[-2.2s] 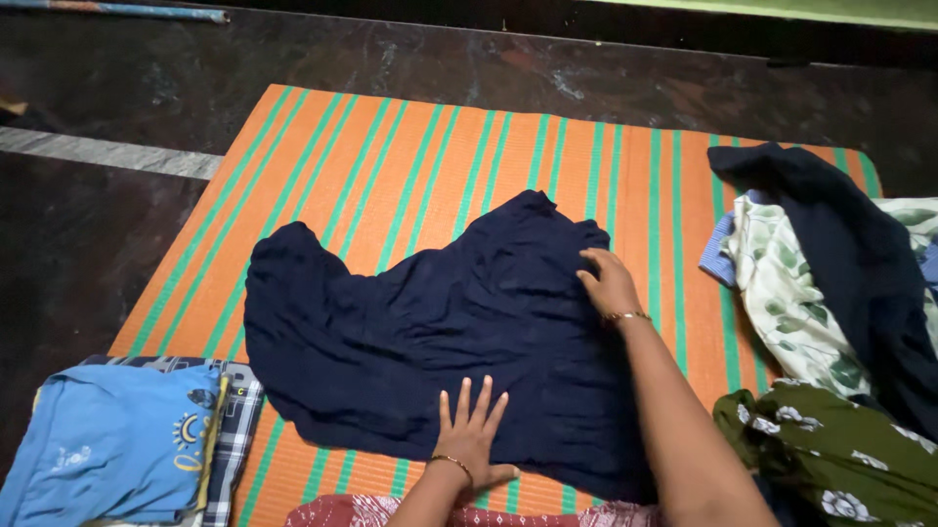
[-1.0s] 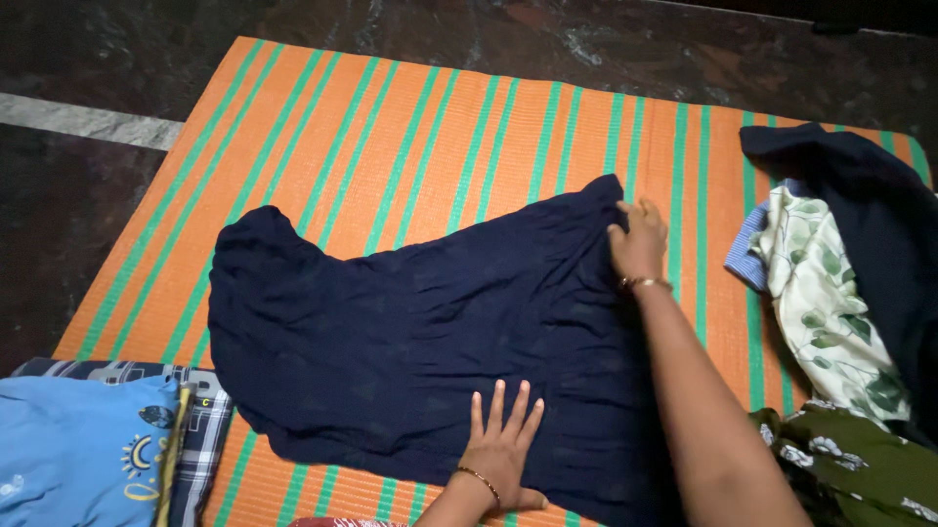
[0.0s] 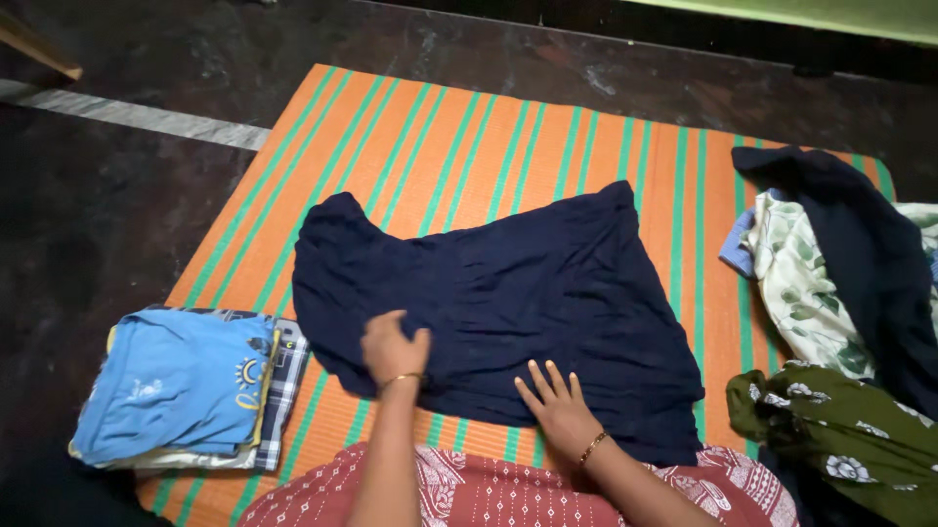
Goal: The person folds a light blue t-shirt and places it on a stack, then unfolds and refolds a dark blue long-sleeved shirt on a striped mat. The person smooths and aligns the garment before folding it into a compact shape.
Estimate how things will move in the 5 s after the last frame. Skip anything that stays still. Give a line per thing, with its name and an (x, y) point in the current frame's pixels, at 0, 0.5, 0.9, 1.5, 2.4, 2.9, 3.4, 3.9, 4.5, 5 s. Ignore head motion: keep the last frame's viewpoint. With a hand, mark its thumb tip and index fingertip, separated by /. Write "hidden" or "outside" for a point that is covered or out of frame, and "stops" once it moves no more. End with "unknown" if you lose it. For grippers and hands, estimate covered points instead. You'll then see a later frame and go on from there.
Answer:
dark navy blue garment: (498, 315) (507, 317) (514, 317) (516, 319) (520, 319) (524, 324) (515, 333) (573, 345) (576, 349) (573, 357)
left hand: (422, 334)/(400, 314) (381, 350)/(354, 365) (389, 354)/(343, 364) (369, 322)/(369, 319) (328, 296)/(328, 286) (317, 304)/(334, 299) (272, 309)/(251, 288) (468, 401)/(471, 381) (460, 361)/(440, 348) (415, 371)/(393, 330)
right hand: (544, 412)/(514, 373) (603, 403)/(563, 370) (627, 416)/(587, 373) (630, 416)/(593, 370) (632, 418)/(594, 373) (626, 421)/(597, 371) (620, 433)/(599, 369) (500, 349)/(502, 327) (489, 379)/(497, 330) (521, 348)/(515, 319)

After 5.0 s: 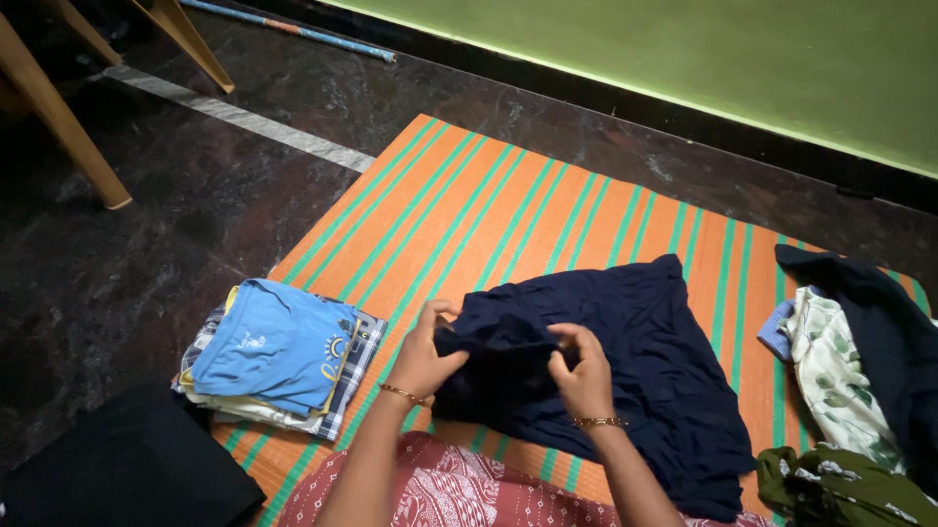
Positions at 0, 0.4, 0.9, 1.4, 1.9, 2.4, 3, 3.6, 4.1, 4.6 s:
dark navy blue garment: (601, 366) (591, 371) (581, 376) (591, 369) (552, 354) (506, 349) (500, 350) (497, 356) stops
left hand: (464, 354)/(452, 316) (441, 362)/(425, 350) (440, 397)/(470, 380) (446, 363)/(455, 322) (370, 322)/(351, 274) (251, 307)/(222, 291) (249, 309)/(229, 299) (291, 331)/(298, 313) (250, 328)/(257, 291) (258, 324)/(252, 297)
right hand: (554, 356)/(553, 330) (548, 376)/(555, 354) (553, 347)/(566, 325) (492, 377)/(498, 360) (449, 414)/(442, 384) (563, 438)/(560, 411) (598, 459)/(596, 431) (596, 458)/(596, 432) (594, 460)/(592, 434) (636, 477)/(641, 451)

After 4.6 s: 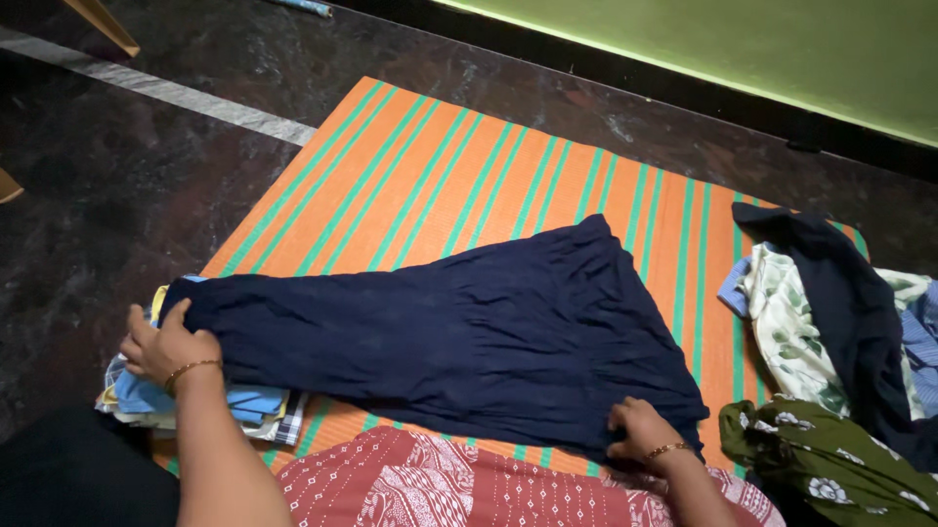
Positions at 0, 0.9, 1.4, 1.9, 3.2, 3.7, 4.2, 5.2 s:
dark navy blue garment: (462, 344) (458, 326) (451, 332) (446, 328) (453, 321) (465, 353) (461, 349) (439, 328)
left hand: (198, 334)/(187, 304) (542, 453)/(558, 418) (540, 429)/(550, 418) (541, 422)/(543, 420) (443, 374)/(447, 371) (428, 435)/(440, 417) (439, 402)/(439, 385) (454, 368)/(458, 341)
right hand: (614, 454)/(617, 428) (636, 451)/(632, 432) (652, 466)/(660, 436) (633, 455)/(634, 434) (687, 431)/(682, 414) (712, 484)/(693, 470) (723, 411)/(705, 396) (572, 377)/(567, 329)

